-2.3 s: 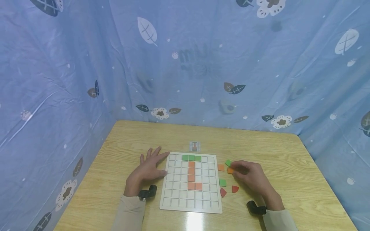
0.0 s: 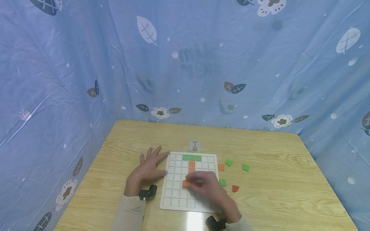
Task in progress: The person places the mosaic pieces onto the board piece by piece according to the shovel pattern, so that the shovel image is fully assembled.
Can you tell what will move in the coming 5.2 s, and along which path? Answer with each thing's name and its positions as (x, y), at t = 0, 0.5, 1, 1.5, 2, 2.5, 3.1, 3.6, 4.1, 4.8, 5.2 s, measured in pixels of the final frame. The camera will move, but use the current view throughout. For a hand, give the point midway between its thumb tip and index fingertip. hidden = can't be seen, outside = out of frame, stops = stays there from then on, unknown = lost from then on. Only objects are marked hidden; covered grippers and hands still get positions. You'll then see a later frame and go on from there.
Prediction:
green square tile: (246, 167) (246, 167) (246, 167) (246, 167) (246, 167) (246, 167) (246, 167) (246, 167) (245, 167) (244, 168) (233, 172)
right hand: (186, 185) (185, 186) (184, 186) (196, 175) (221, 162) (241, 161) (250, 165) (249, 167) (249, 167) (248, 168) (237, 172)

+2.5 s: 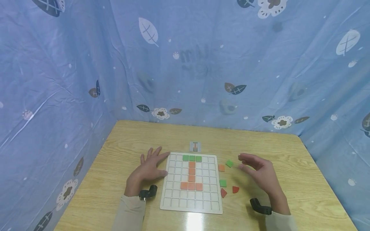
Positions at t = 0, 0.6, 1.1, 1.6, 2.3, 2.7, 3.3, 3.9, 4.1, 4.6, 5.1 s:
green square tile: (246, 168) (246, 168) (246, 168) (246, 168) (244, 169) (233, 172) (203, 184) (185, 192) stops
right hand: (241, 162) (250, 166) (249, 168) (250, 168) (248, 169) (237, 173) (206, 186) (187, 193) (185, 194) (184, 196) (187, 191)

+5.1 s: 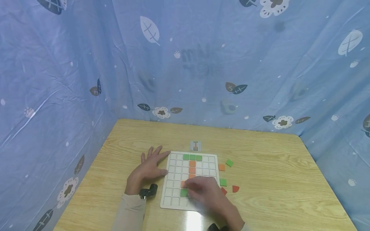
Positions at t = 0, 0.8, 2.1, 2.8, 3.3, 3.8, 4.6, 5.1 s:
green square tile: (230, 163) hidden (229, 162) (229, 166) (222, 177) (210, 187) (199, 193) (198, 194)
right hand: (187, 190) (226, 158) (233, 162) (233, 165) (225, 178) (213, 189) (204, 196) (202, 197)

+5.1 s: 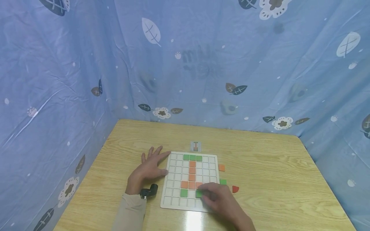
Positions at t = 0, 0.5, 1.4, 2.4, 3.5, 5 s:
orange square tile: (222, 167) (222, 167) (222, 167) (222, 168) (222, 167) (211, 186)
right hand: (202, 196) (207, 188) (226, 164) (224, 167) (224, 168) (214, 187)

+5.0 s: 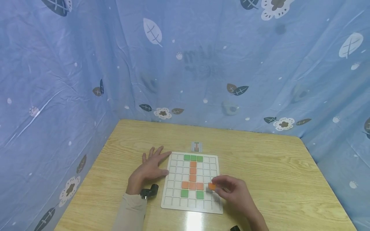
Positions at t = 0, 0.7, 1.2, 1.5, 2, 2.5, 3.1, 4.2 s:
orange square tile: (212, 187) (196, 191) (193, 193) stops
right hand: (215, 188) (199, 193) (195, 196) (194, 196) (193, 196) (193, 197) (206, 183) (228, 178)

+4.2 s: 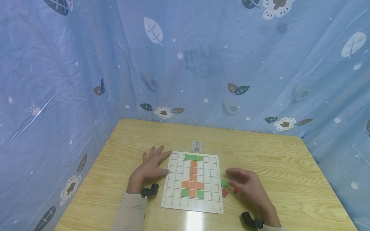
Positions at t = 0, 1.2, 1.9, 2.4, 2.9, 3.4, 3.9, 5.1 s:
green square tile: (224, 183) (224, 183) (224, 182) (222, 182) (208, 191) (195, 200) (192, 202) (192, 202)
right hand: (228, 178) (226, 183) (226, 182) (225, 184) (211, 193) (198, 201) (194, 206) (206, 192)

